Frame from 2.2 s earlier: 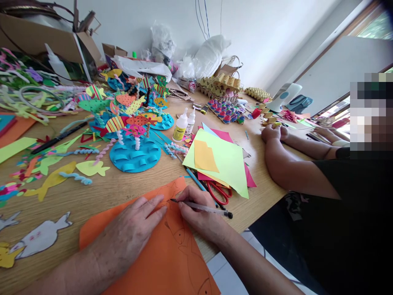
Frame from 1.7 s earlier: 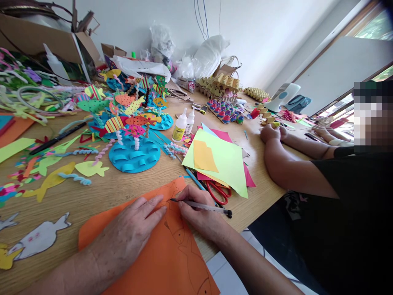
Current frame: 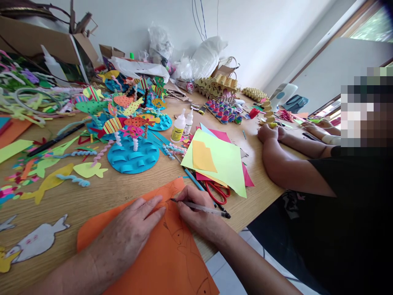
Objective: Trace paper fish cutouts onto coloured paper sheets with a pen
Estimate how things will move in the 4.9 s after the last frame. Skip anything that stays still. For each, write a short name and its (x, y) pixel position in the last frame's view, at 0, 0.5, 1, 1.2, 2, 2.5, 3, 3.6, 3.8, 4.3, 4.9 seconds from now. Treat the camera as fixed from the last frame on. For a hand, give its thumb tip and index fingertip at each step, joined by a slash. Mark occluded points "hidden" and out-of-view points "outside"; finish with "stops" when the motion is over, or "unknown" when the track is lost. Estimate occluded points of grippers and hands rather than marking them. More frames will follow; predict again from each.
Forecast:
clear pen with black tip: (199, 207) (215, 196) (198, 191) (193, 200) (188, 197) stops
right hand: (181, 203)/(178, 205) (192, 190)/(193, 190) (178, 189)/(177, 189) (176, 195)/(170, 195) (173, 194)/(167, 195) stops

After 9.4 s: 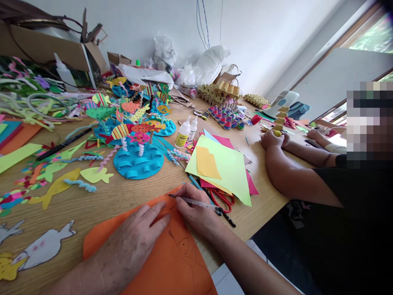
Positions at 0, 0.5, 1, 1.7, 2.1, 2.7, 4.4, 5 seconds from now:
left hand: (145, 225)/(167, 217) (145, 225)/(167, 218) (146, 225)/(168, 218) (146, 225)/(168, 218) (144, 226)/(168, 217) (145, 225)/(168, 217) outside (152, 225)/(161, 223)

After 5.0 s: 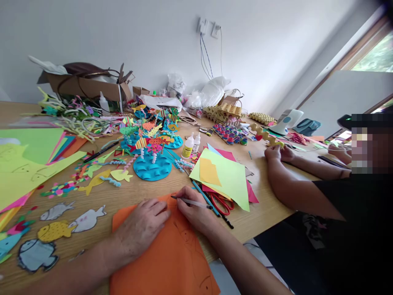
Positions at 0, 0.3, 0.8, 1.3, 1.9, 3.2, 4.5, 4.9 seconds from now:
right hand: (180, 200)/(177, 200) (180, 202)/(176, 201) (182, 203)/(178, 203) (185, 206)/(183, 206) (178, 201)/(175, 201) (179, 201)/(177, 201) (185, 204)/(183, 205) (181, 204)/(178, 205)

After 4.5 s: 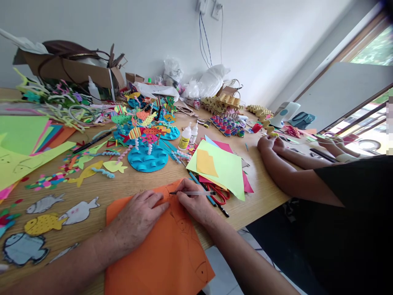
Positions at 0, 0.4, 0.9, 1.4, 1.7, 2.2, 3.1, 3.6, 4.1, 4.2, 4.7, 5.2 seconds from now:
clear pen with black tip: (192, 193) (189, 194) (188, 195) (188, 195) (188, 194) (188, 195) (187, 194) (188, 194) (188, 194) (188, 194) (197, 190) (202, 197)
left hand: (156, 207)/(167, 206) (155, 207)/(167, 206) (155, 207)/(167, 205) (155, 209)/(167, 206) (156, 207)/(167, 206) (154, 209)/(167, 206) (157, 208)/(167, 206) (155, 208)/(167, 206) (157, 206)/(167, 207) (157, 207)/(167, 207) (155, 207)/(166, 206) (132, 223)/(149, 221)
right hand: (181, 194)/(179, 196) (177, 195)/(175, 195) (177, 195)/(175, 196) (177, 195)/(175, 196) (177, 195)/(175, 196) (177, 195)/(176, 196) (177, 195)/(175, 196) (176, 195)/(175, 196) (176, 195)/(175, 196) (177, 195)/(175, 196) (184, 188)/(183, 188) (187, 198)/(185, 196)

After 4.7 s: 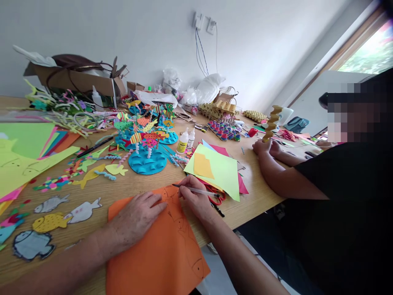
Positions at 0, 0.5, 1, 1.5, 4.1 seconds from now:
clear pen with black tip: (193, 190) (198, 197) (186, 195) (185, 196) (207, 233)
left hand: (154, 207)/(165, 206) (133, 221)/(149, 219) (155, 205)/(163, 205) (153, 206)/(163, 204) unknown
right hand: (182, 188)/(180, 189) (184, 198)/(182, 196) (176, 197)/(173, 196) (175, 197)/(172, 197) (196, 221)/(190, 212)

